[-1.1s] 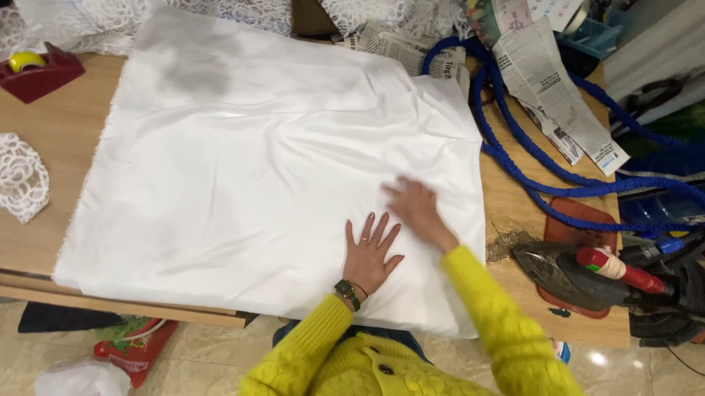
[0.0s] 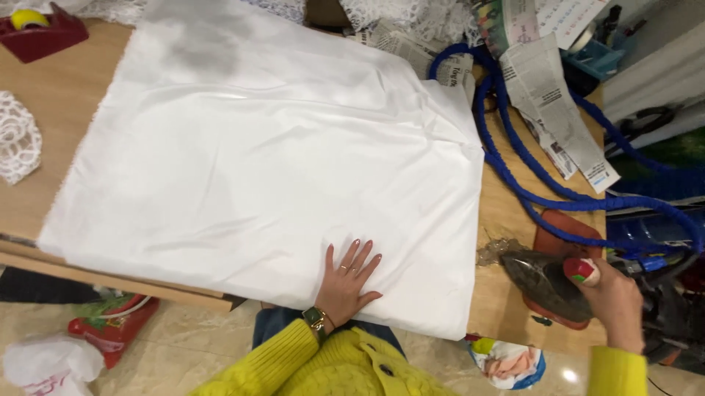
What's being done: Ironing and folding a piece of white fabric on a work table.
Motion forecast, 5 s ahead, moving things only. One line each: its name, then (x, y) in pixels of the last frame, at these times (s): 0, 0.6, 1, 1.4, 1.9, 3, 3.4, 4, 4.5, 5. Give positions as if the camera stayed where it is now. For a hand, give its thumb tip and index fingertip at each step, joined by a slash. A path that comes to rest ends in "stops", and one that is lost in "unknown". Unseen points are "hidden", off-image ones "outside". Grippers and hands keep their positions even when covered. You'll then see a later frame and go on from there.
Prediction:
steam iron with red handle and blue hose: (564, 286) (413, 225) (369, 195) (376, 170) (377, 168) (392, 158) (381, 217) (299, 210) (289, 208) (298, 184)
left hand: (384, 293)/(383, 254) (384, 294)/(379, 260) (381, 296)/(374, 264) (381, 295)/(375, 264) (380, 293)/(374, 264) (380, 292)/(374, 265) (379, 293)/(372, 265) (379, 299)/(372, 273) (342, 304)/(340, 265) (337, 306)/(331, 269)
right hand: (571, 279)/(587, 270) (410, 220)/(421, 191) (358, 186)/(381, 171) (364, 153)/(389, 147) (362, 152)/(388, 142) (388, 131)/(403, 121) (373, 211)/(379, 179) (289, 206)/(304, 187) (283, 204)/(303, 185) (290, 170)/(316, 156)

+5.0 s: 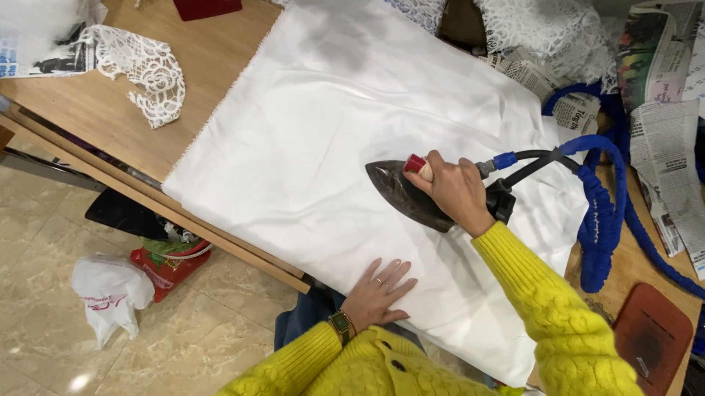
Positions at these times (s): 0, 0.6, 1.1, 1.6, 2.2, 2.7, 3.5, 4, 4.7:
steam iron with red handle and blue hose: (422, 194) (422, 193) (434, 173) (435, 172) (437, 170) (462, 163) (350, 182) (335, 172) (331, 175)
left hand: (411, 316)/(416, 280) (407, 288)/(408, 253) (402, 287)/(404, 255) (396, 290)/(392, 281) (402, 295)/(406, 259) (402, 292)/(407, 258) (332, 286)/(341, 252) (328, 263)/(335, 247) (295, 244)/(296, 226)
right hand: (407, 176)/(437, 169) (409, 176)/(433, 166) (424, 149)/(449, 144) (423, 146)/(451, 141) (425, 144)/(449, 138) (450, 130)/(473, 129) (336, 173)/(353, 158) (321, 167)/(347, 156) (317, 167)/(341, 152)

